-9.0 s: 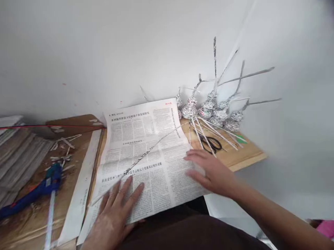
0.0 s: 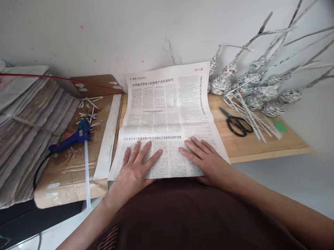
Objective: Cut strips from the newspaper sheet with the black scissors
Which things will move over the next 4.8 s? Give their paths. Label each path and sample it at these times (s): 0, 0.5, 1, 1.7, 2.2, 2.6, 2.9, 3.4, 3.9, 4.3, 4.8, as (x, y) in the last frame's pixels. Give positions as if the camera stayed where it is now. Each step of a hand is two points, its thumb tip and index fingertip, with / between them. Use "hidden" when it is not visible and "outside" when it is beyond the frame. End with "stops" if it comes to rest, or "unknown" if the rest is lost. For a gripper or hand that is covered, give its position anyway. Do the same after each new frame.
newspaper sheet: (168, 119) (169, 119) (167, 124) (167, 122) (165, 119) (165, 118) (166, 118) (168, 117) (163, 112) (167, 118) (164, 119)
left hand: (152, 173)/(160, 151) (163, 181)/(160, 152) (161, 176)/(163, 151) (161, 174)/(162, 151) (162, 174)/(162, 149) (162, 175)/(161, 149) (162, 176)/(161, 149) (152, 176)/(150, 155) (165, 184)/(163, 174) (149, 176)/(156, 167) (150, 175)/(158, 167)
right hand: (193, 176)/(181, 150) (192, 176)/(185, 155) (194, 171)/(190, 143) (186, 141)/(187, 125) (154, 144)/(147, 134) (203, 132)/(205, 120) (195, 168)/(187, 154) (195, 167)/(187, 155) (195, 167)/(186, 155) (196, 169)/(189, 155) (208, 169)/(202, 154)

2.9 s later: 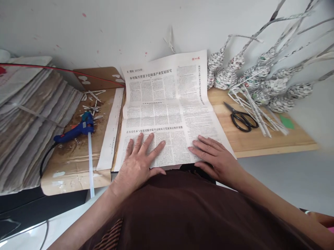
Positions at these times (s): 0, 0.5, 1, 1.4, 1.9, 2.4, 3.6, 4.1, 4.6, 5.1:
newspaper sheet: (170, 111) (171, 110) (165, 105) (170, 111) (168, 112) (169, 111) (168, 109) stops
left hand: (164, 169)/(164, 142) (155, 169)/(153, 148) (167, 176)/(166, 166) (152, 168)/(158, 159) (152, 167)/(161, 159) (151, 167)/(160, 159) (142, 164)/(140, 154) (143, 166)/(143, 156) (142, 165)/(142, 156) (136, 177)/(146, 162)
right hand: (198, 162)/(190, 147) (198, 161)/(190, 149) (198, 161)/(189, 149) (199, 163)/(192, 148) (211, 162)/(206, 148) (210, 159)/(203, 154) (208, 157)/(197, 150) (207, 157)/(196, 150) (207, 156)/(198, 149) (211, 167)/(198, 152)

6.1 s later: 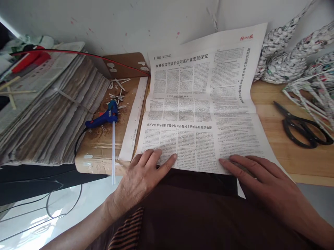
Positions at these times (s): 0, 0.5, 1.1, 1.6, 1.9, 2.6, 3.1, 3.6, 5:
left hand: (157, 168)/(174, 156) (166, 170)/(181, 156) (158, 161)/(167, 154) (162, 147)/(160, 146) (161, 145)/(159, 142) (159, 146)/(155, 140) (155, 145)/(150, 141) (154, 143)/(150, 142) (140, 150)/(151, 145)
right hand: (245, 178)/(223, 162) (235, 172)/(209, 161) (239, 169)/(226, 161) (234, 154)/(234, 155) (231, 151)/(238, 154) (229, 153)/(242, 156) stops

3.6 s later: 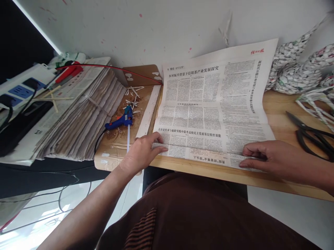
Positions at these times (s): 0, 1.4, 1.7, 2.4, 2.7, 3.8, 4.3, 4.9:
left hand: (165, 147)/(161, 145) (151, 152)/(162, 148) (167, 170)/(173, 150) (177, 173)/(177, 149) (174, 169)/(184, 152) (171, 152)/(168, 144) (169, 150)/(162, 149) (167, 150)/(161, 147)

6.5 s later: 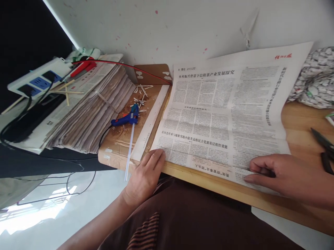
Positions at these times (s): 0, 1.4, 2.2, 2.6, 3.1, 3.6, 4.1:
left hand: (158, 164)/(168, 153) (188, 186)/(185, 159) (193, 182)/(206, 163) (193, 181)/(212, 168) (195, 179)/(213, 170) (188, 171)/(216, 172) (187, 169)/(219, 173)
right hand: (244, 175)/(266, 184) (245, 175)/(264, 183) (247, 179)/(267, 183) (260, 181)/(276, 184) (288, 177)/(286, 178) (299, 182)/(291, 177) outside/(320, 179)

